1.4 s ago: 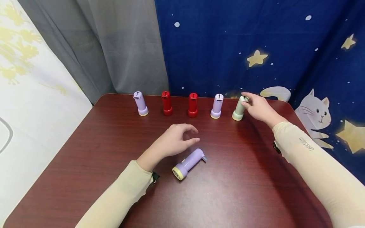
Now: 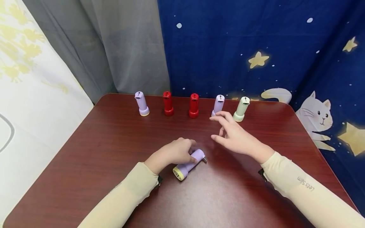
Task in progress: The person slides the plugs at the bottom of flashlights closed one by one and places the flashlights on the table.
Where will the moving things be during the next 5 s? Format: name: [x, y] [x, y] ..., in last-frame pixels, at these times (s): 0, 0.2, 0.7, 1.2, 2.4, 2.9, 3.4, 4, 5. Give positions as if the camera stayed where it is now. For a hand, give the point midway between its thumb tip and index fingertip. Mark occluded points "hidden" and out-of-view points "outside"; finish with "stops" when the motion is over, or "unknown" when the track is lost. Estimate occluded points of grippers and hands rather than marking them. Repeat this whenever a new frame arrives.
lavender flashlight with yellow rim: [189, 165] [189, 165] [189, 142] [194, 124] [205, 112] [207, 118] [205, 122] stops
left hand: [194, 155] [194, 155] [190, 129] [193, 116] [199, 113] [202, 118] [200, 122] [200, 125] [201, 126]
right hand: [208, 128] [205, 134] [204, 133] [202, 128] [205, 117] [206, 121] [204, 122] [204, 122] [206, 125]

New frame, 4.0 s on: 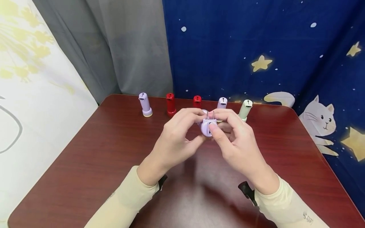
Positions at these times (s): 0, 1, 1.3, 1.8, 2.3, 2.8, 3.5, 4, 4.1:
lavender flashlight with yellow rim: [208, 125] [210, 124] [210, 125] [209, 123] [209, 127] [206, 133] [208, 132] [221, 121] [228, 113]
right hand: [207, 124] [209, 127] [209, 128] [207, 129] [207, 127] [206, 125] [210, 123] [224, 110] [231, 102]

